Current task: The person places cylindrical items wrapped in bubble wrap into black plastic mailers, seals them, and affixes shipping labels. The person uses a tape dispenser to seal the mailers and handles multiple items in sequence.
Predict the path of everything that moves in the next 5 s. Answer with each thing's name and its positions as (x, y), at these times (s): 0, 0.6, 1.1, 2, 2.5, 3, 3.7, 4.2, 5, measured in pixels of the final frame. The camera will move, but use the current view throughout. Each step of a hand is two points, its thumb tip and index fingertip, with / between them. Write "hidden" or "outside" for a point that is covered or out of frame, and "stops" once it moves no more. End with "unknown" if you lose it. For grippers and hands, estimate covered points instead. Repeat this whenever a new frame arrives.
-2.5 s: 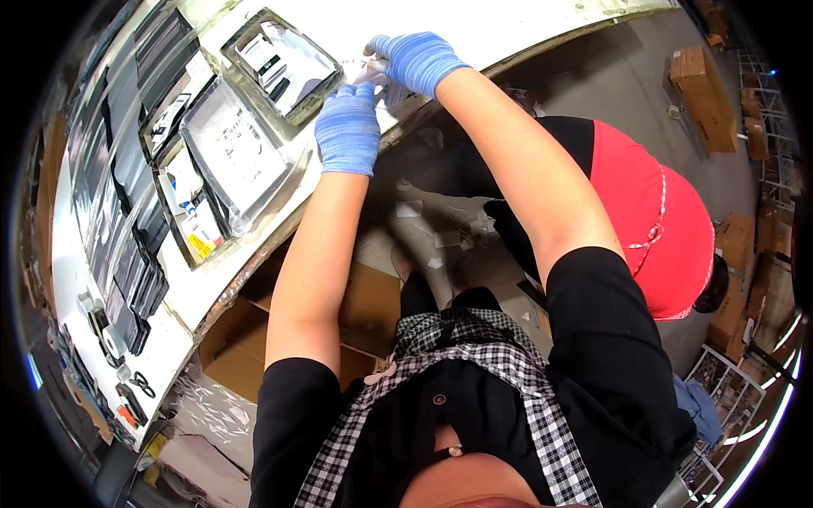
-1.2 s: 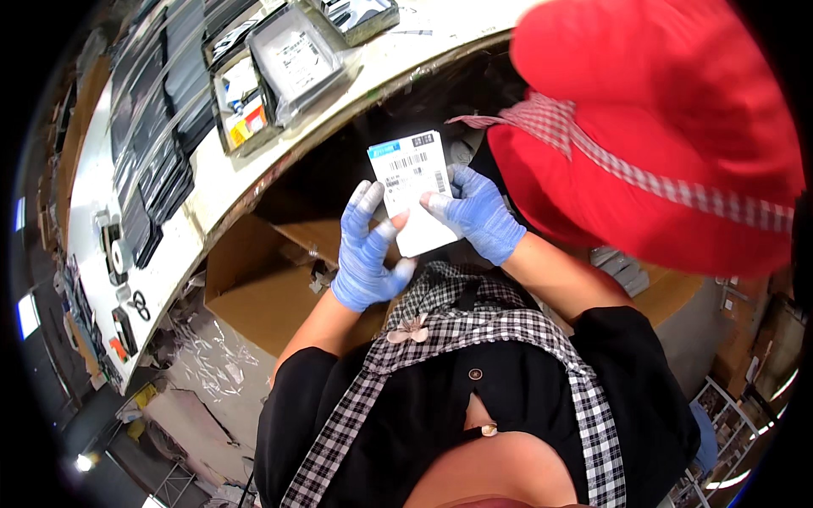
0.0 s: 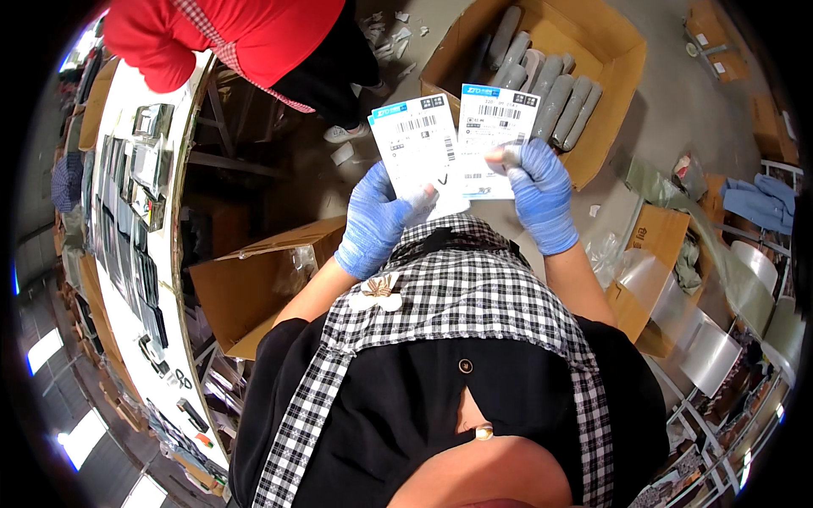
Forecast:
stack of white shipping labels: (426, 155) (432, 128) (430, 132) (443, 130) (448, 129) (460, 132) (445, 145) (434, 123) (486, 94)
bundle of gray bubble-wrapped rolls: (549, 99) (549, 99) (549, 99) (549, 99) (549, 99) (549, 99) (549, 99) (549, 99) (530, 84)
gray bubble-wrapped roll: hidden hidden hidden hidden hidden (513, 81) (513, 81) (513, 81) (526, 49)
left hand: (428, 187)/(424, 167) (424, 153)/(421, 139) (423, 155)/(420, 141) (428, 145)/(424, 134) (423, 152)/(419, 142) (435, 149)/(426, 131) (449, 131)/(453, 132) (442, 113)/(440, 113) (485, 87)/(488, 86)
right hand: (510, 165)/(496, 148) (459, 144)/(470, 148) (488, 140)/(483, 126) (462, 139)/(468, 133) (511, 132)/(504, 117) (468, 137)/(474, 142) (477, 155)/(505, 125) (540, 127)/(556, 134) (526, 123)/(531, 128)

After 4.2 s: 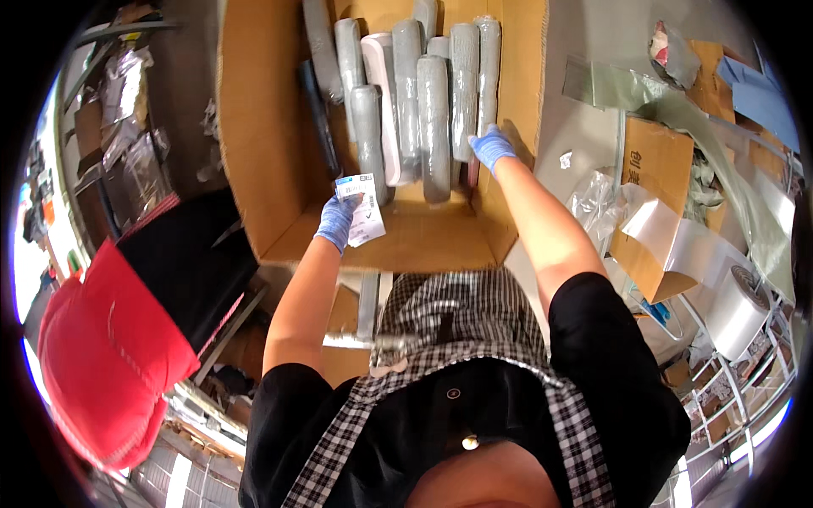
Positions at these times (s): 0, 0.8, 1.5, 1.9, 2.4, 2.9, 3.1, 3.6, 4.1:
stack of white shipping labels: (361, 210) (389, 133) (380, 140) (348, 180) (308, 333) (324, 455) (336, 475) (375, 493) (388, 503)
bundle of gray bubble-wrapped rolls: (432, 108) (427, 104) (431, 114) (413, 123) (350, 286) (290, 449) (293, 471) (338, 497) (356, 499)
gray bubble-wrapped roll: (367, 140) (390, 118) (393, 135) (370, 160) (310, 272) (301, 410) (315, 436) (361, 478) (382, 495)
left hand: (361, 194)/(359, 192) (383, 127)/(386, 119) (375, 126)/(381, 126) (343, 165)/(354, 166) (285, 329)/(298, 299) (305, 464)/(300, 439) (324, 483)/(316, 466) (371, 499)/(362, 491) (387, 507)/(380, 502)
right hand: (466, 138)/(488, 126) (449, 133)/(458, 128) (480, 122)/(448, 125) (488, 137)/(445, 135) (521, 201)/(446, 159) (334, 352)/(301, 328) (306, 400)/(292, 381) (322, 475)/(332, 465) (341, 491)/(355, 488)

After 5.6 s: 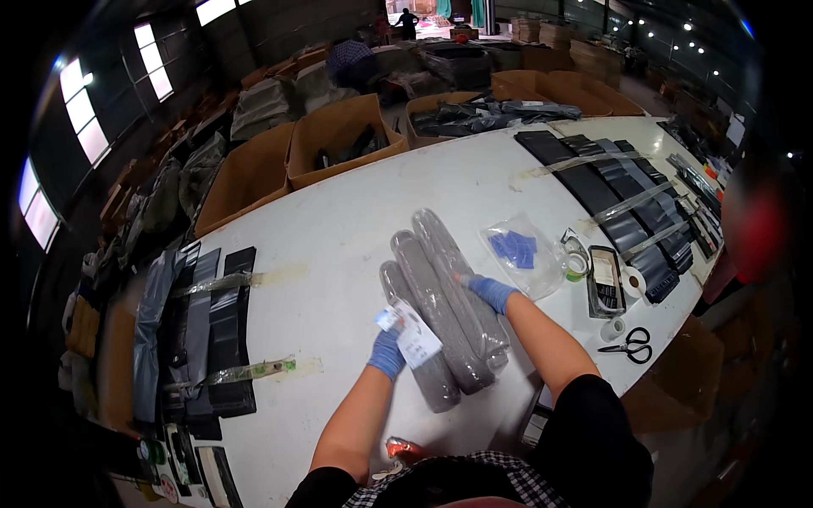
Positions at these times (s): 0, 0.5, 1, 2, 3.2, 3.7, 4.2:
stack of white shipping labels: (409, 334) (391, 361) (342, 400) (341, 401) (309, 482) (283, 452) (288, 459)
bundle of gray bubble-wrapped rolls: (447, 298) (472, 297) (466, 301) stops
left hand: (399, 317)/(404, 312) (385, 347)/(388, 341) (329, 388)/(336, 382) (328, 389)/(334, 384) (264, 481)/(263, 465) (199, 481)/(177, 473) (196, 467)/(180, 466)
right hand: (454, 274)/(453, 288) (508, 279)/(514, 263) (506, 304)/(517, 274) (507, 305)/(519, 276) (306, 487)/(307, 484) (273, 457)/(278, 458) (274, 461)/(280, 461)

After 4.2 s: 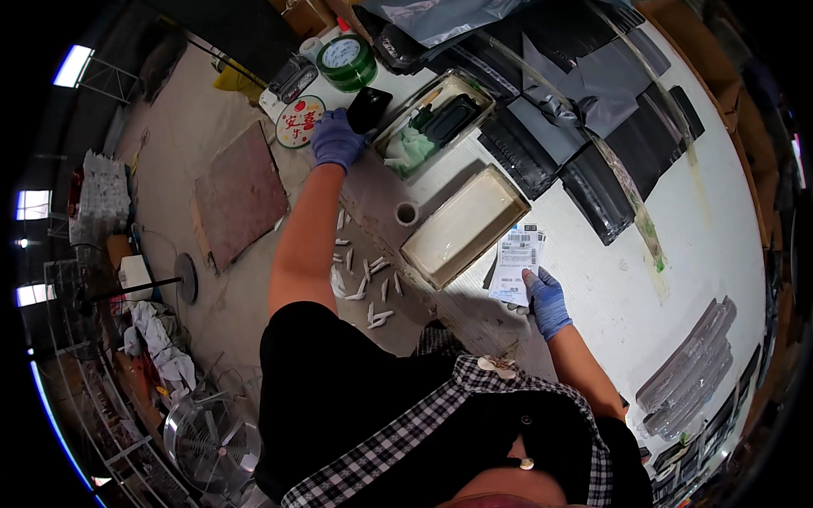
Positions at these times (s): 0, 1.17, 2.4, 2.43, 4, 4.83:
gray bubble-wrapped roll: (673, 356) (673, 356) (673, 356) (673, 356) (684, 341) (597, 413)
black plastic mailer: hidden hidden hidden hidden (634, 151) (666, 303)
orange tape dispenser: hidden hidden (619, 406) (618, 405) (614, 452) (614, 452)
left hand: (372, 134)/(342, 110) (367, 175)/(318, 156) (364, 170)/(322, 149) (362, 171)/(320, 151) (588, 161)/(596, 152) (633, 332)/(633, 326)
right hand: (525, 272)/(519, 270) (528, 271)/(522, 267) (593, 408)/(616, 403) (592, 408)/(616, 404) (653, 360)/(679, 364) (550, 459)/(587, 442)

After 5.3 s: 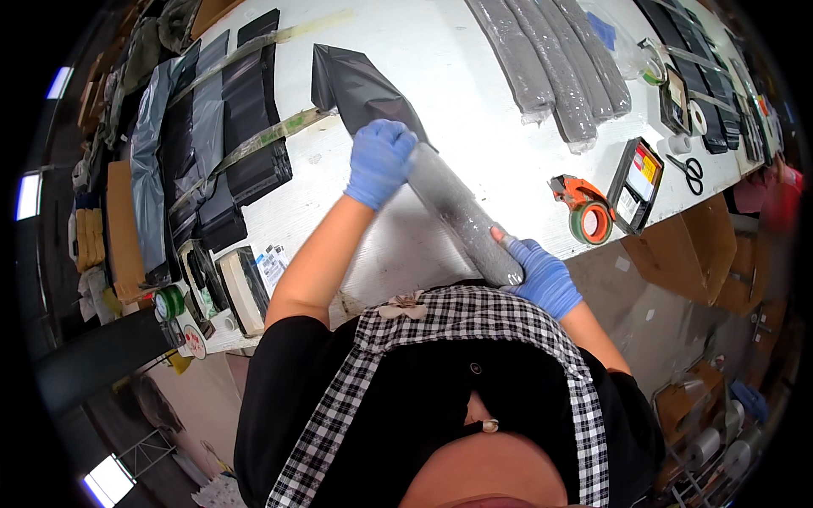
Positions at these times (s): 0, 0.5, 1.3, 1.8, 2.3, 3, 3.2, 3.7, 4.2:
gray bubble-wrapped roll: (460, 213) (403, 191) (389, 178) (389, 143) (377, 143) (381, 141) (382, 137) (380, 151) (366, 155)
black plastic mailer: (362, 95) (369, 79) (382, 156) (381, 124) (374, 123) (373, 123) (368, 119) (370, 129) (363, 131)
tray of red and yellow cards: (636, 185) (636, 185) (636, 185) (637, 180) (657, 156) stops
tray of small black parts: (675, 100) (675, 100) (675, 100) (675, 100) (682, 104) (689, 154) (628, 185) (620, 175) (619, 179)
left hand: (406, 144)/(405, 136) (374, 145)/(370, 136) (405, 266)/(389, 244) (412, 200)/(393, 190) (399, 196)/(379, 189) (400, 198)/(388, 193) (413, 201)/(395, 195) (433, 196)/(402, 195) (428, 205)/(406, 200)
right hand: (505, 290)/(497, 230) (414, 142)/(422, 107) (454, 240)/(452, 230) (617, 214)/(625, 207) (664, 127)/(671, 124) (671, 198)/(678, 199) (618, 228)/(625, 224) (627, 153)/(621, 140) (635, 152)/(631, 146)

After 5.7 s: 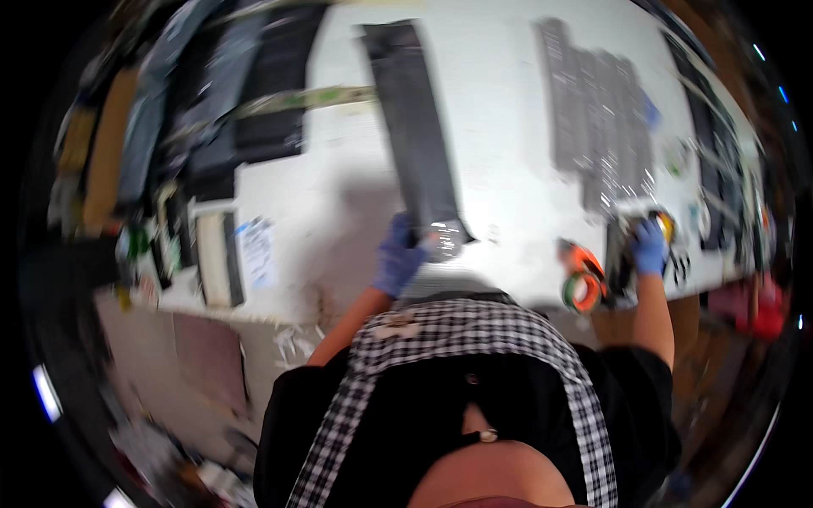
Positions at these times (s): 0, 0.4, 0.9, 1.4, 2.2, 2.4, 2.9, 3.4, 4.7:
black plastic mailer: (414, 133) (425, 133) (424, 136) (422, 141) (390, 175) (402, 195) (408, 210) (404, 216) (409, 237)
left hand: (433, 237)/(417, 222) (413, 223)/(404, 196) (427, 211)/(425, 208) (413, 230)/(403, 207) (383, 273)/(384, 265) (387, 289)/(387, 285) (395, 300)/(395, 297) (395, 307)/(396, 302) (394, 321)/(389, 319)
right hand: (634, 238)/(635, 231) (621, 238)/(627, 234) (450, 238)/(451, 222) (437, 251)/(452, 215) (433, 263)/(445, 247) (444, 288)/(455, 285) (397, 302)/(398, 294) (418, 318)/(418, 306) (442, 308)/(441, 307)

